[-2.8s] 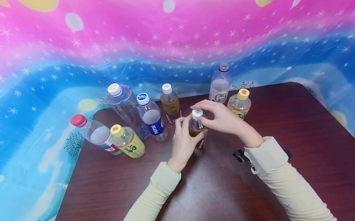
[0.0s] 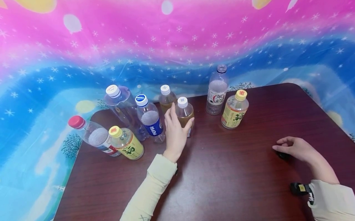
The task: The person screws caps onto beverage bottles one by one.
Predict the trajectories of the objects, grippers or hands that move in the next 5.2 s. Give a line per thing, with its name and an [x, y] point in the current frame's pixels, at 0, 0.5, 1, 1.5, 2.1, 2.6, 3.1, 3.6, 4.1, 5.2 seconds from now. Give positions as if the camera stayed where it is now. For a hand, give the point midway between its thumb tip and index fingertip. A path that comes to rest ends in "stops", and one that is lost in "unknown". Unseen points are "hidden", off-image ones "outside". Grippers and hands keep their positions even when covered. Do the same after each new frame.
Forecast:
clear bottle with white label: [217, 91] [217, 91] [217, 91] [218, 90] [219, 90] [216, 100] [213, 119] [210, 123] stops
black bottle cap: [283, 155] [282, 153] [285, 151] [285, 155] [285, 142] [277, 124] [257, 111] [227, 102] [213, 104] [212, 105]
left hand: [185, 111] [207, 111] [223, 90] [222, 80] [221, 84] [219, 92] [217, 114] [215, 119] stops
right hand: [279, 146] [281, 152] [281, 151] [285, 155] [286, 141] [278, 124] [256, 109] [224, 101] [212, 103] [214, 102]

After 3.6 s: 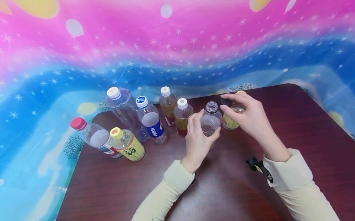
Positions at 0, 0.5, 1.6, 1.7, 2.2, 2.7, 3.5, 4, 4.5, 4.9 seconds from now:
black bottle cap: [225, 102] [212, 105] stops
right hand: [223, 102] [211, 104] [213, 103] [214, 104] [212, 103] [212, 104] [214, 103] [213, 103] [213, 105] [215, 106]

